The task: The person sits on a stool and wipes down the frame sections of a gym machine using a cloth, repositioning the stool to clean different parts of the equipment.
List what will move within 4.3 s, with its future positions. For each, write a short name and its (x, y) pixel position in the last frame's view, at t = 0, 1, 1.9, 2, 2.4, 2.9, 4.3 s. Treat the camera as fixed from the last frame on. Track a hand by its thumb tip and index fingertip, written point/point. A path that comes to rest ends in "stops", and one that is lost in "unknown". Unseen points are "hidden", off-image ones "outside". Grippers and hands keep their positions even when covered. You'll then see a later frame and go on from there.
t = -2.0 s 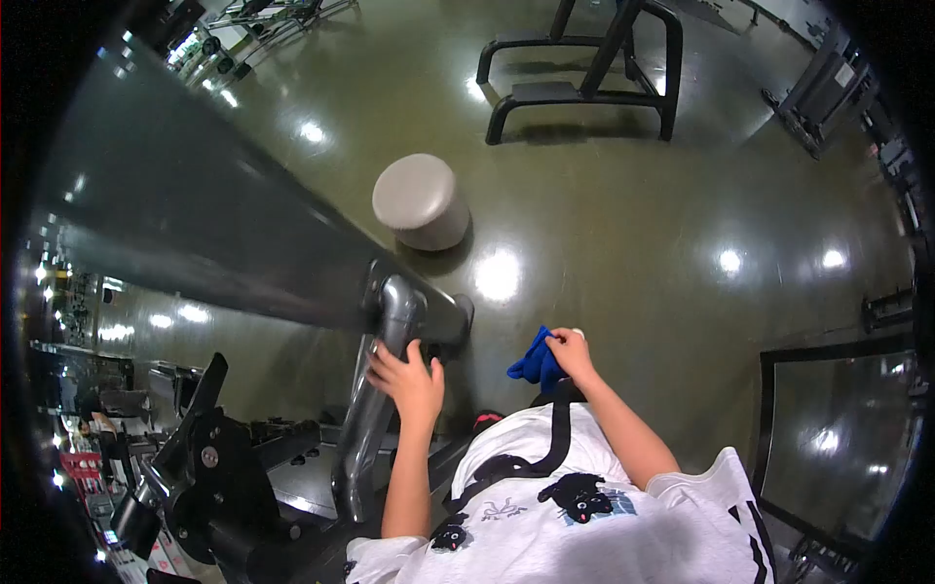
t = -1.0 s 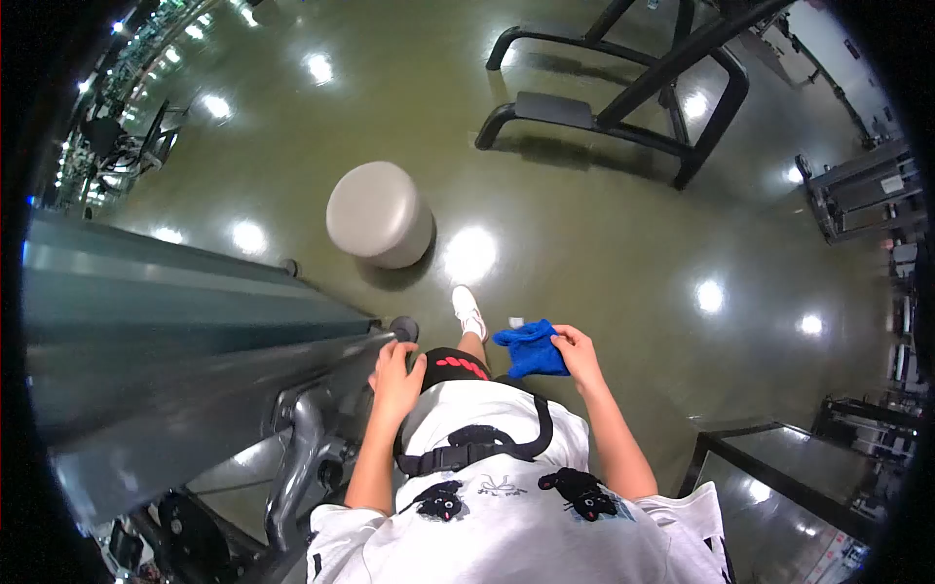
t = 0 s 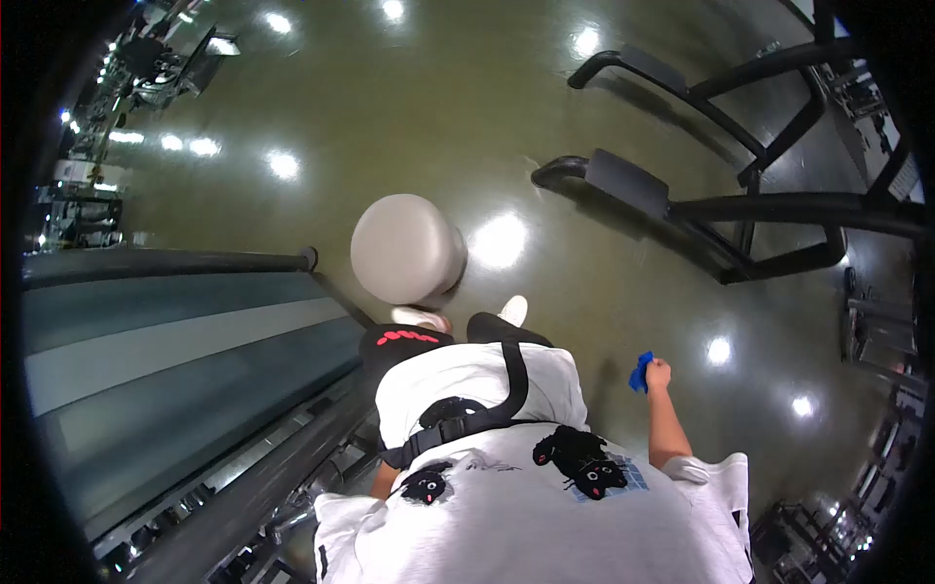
blue cloth: (641, 372) (602, 314) (670, 235) (691, 248) (669, 281) (639, 259) (671, 257)
round beige stool: (406, 250) (406, 250) (406, 250) (406, 250) (568, 273) (573, 286) hidden
left hand: (395, 428)/(389, 428) (398, 339)/(397, 340) (491, 176)/(497, 182) (504, 200)/(510, 205) (566, 217)/(562, 215) (586, 240)/(583, 236) (653, 246)/(661, 235)
right hand: (649, 361)/(649, 360) (622, 311)/(622, 307) (696, 241)/(695, 239) (713, 250)/(712, 247) (677, 264)/(683, 267) (649, 251)/(649, 251) (689, 264)/(693, 261)

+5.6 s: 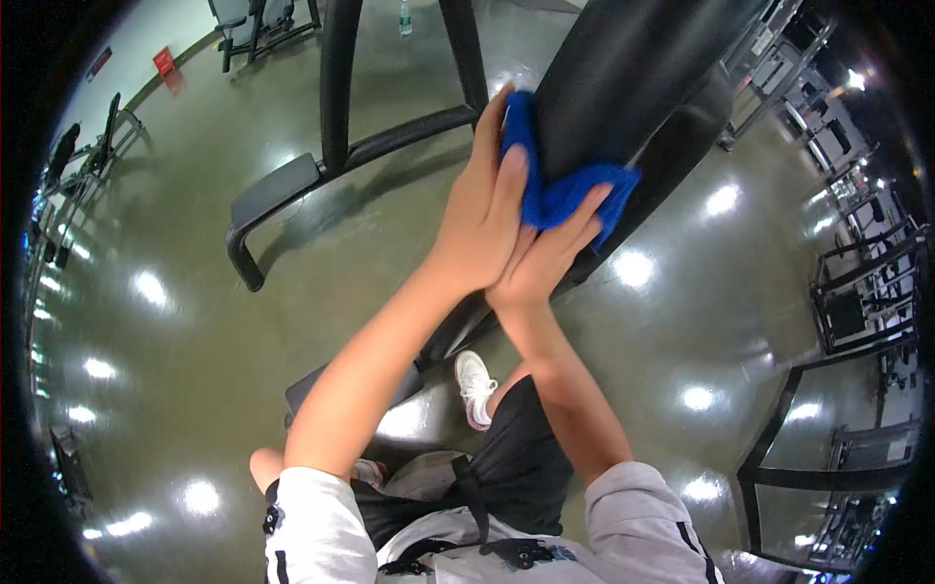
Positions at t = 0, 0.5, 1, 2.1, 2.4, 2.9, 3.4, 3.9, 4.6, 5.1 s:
blue cloth: (562, 187) (473, 316) (666, 136) (434, 347) (457, 350) (383, 435) (368, 450) (375, 439) (393, 431) (398, 419)
left hand: (519, 148)/(502, 89) (432, 280)/(442, 276) (624, 87)/outside (438, 368)/(410, 335) (445, 429)/(450, 401) (388, 440)/(387, 432) (351, 459)/(348, 464) (357, 440)/(350, 429) (375, 437)/(369, 431) (360, 414)/(362, 407)
right hand: (518, 218)/(597, 186) (444, 340)/(485, 306) (525, 112)/(647, 53) (422, 349)/(466, 329) (477, 336)/(500, 304) (379, 424)/(371, 410) (362, 433)/(363, 422) (375, 439)/(369, 429) (387, 409)/(387, 409) (410, 403)/(413, 386)

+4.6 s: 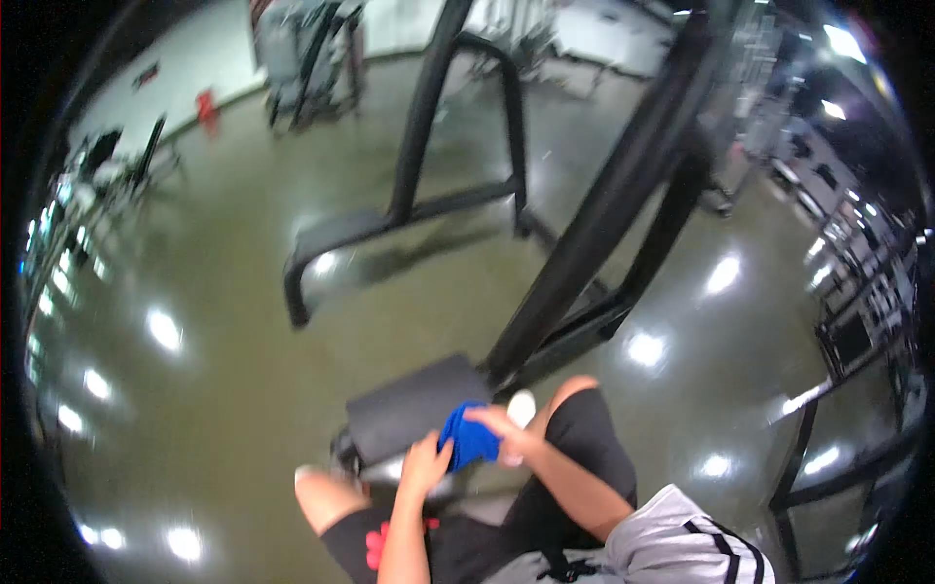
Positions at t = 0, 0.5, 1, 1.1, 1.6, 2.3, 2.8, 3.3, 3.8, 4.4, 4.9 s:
blue cloth: (467, 437) (467, 433) (474, 430) (477, 424) (449, 432) (409, 404) (417, 403) (419, 406) (412, 394) (410, 392) (418, 408)
left hand: (451, 440)/(440, 440) (431, 424)/(432, 419) (441, 454)/(429, 453) (444, 457)/(431, 460) (398, 451)/(391, 447) (361, 448)/(356, 448) (435, 420)/(422, 396) (436, 437)/(416, 409) (414, 396)/(396, 373) (413, 395)/(385, 375) (428, 428)/(402, 405)
right hand: (466, 411)/(462, 417) (481, 415)/(482, 402) (507, 397)/(504, 386) (509, 394)/(503, 391) (496, 397)/(490, 392) (474, 402)/(471, 397) (439, 405)/(428, 380) (438, 421)/(431, 392) (422, 395)/(420, 368) (420, 390)/(419, 362) unknown

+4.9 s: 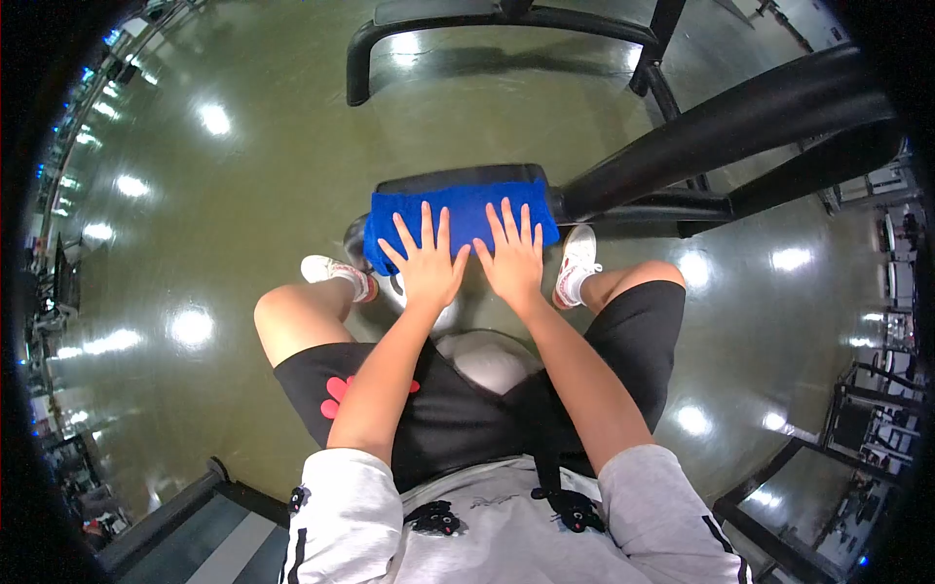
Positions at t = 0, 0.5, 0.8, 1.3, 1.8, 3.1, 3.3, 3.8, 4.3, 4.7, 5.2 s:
blue cloth: (462, 219) (463, 215) (466, 206) (477, 211) (469, 240) (387, 258) (392, 243) (365, 253) (366, 224) (372, 216) (433, 312)
left hand: (465, 247)/(442, 209) (468, 235)/(450, 199) (491, 200)/(471, 166) (501, 227)/(491, 188) (452, 271)/(481, 242) (372, 233)/(360, 213) (373, 225)/(366, 203) (345, 250)/(345, 238) (357, 228)/(364, 222) (367, 226)/(368, 201) (403, 296)/(416, 309)

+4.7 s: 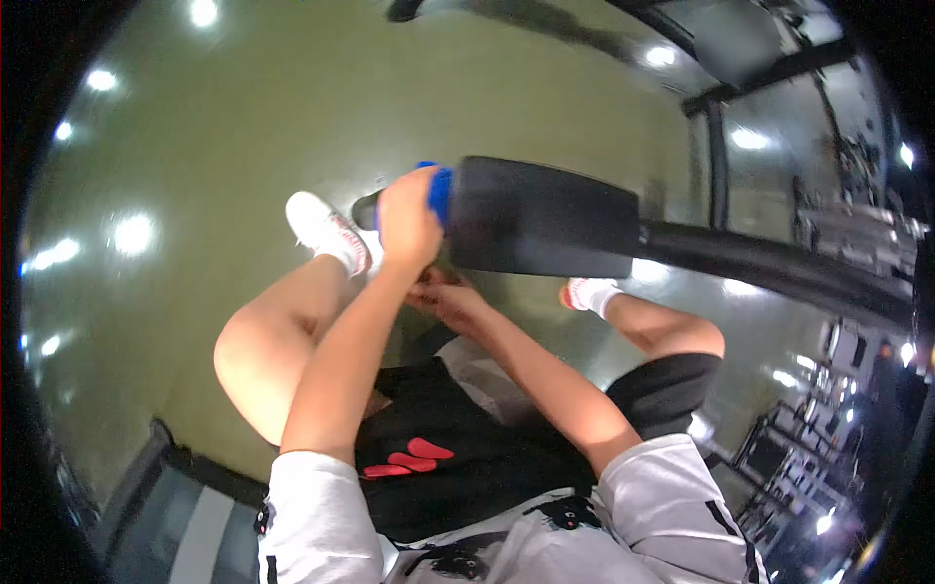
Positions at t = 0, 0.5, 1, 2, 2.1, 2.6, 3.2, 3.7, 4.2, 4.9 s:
blue cloth: (435, 191) (507, 343) (599, 362) (647, 349) (652, 354) (681, 365) (734, 300) (711, 270) (716, 263) (726, 270)
left hand: (425, 202)/(435, 170) (473, 317)/(475, 326) (574, 398)/(557, 388) (637, 384)/(623, 380) (647, 384)/(633, 381) (670, 392)/(662, 385) (717, 313)/(724, 306) (689, 276)/(693, 249) (699, 270)/(707, 239) (713, 273)/(725, 246)
right hand: (409, 287)/(406, 277) (524, 345)/(528, 336) (639, 311)/(637, 305) (662, 319)/(658, 308) (667, 324)/(661, 313) (700, 343)/(696, 331) (758, 274)/(755, 263) (719, 287)/(732, 267) (720, 281)/(732, 262) (737, 286)/(728, 286)

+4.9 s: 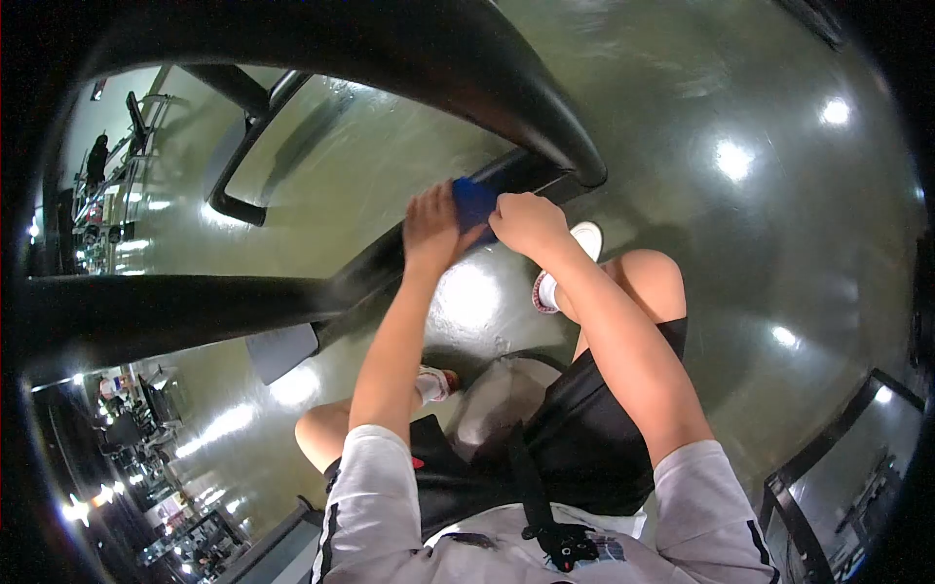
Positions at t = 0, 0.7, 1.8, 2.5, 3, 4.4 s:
blue cloth: (472, 206) (464, 199) (303, 365) (270, 476) (166, 482) (152, 322)
left hand: (474, 222)/(447, 181) (462, 206)/(440, 182) (242, 397)/(242, 382) unknown
right hand: (497, 211)/(504, 216) (480, 251)/(484, 241) (352, 356)/(333, 319) (204, 444)/(203, 427) (142, 557)/(113, 545) (196, 326)/(147, 323)

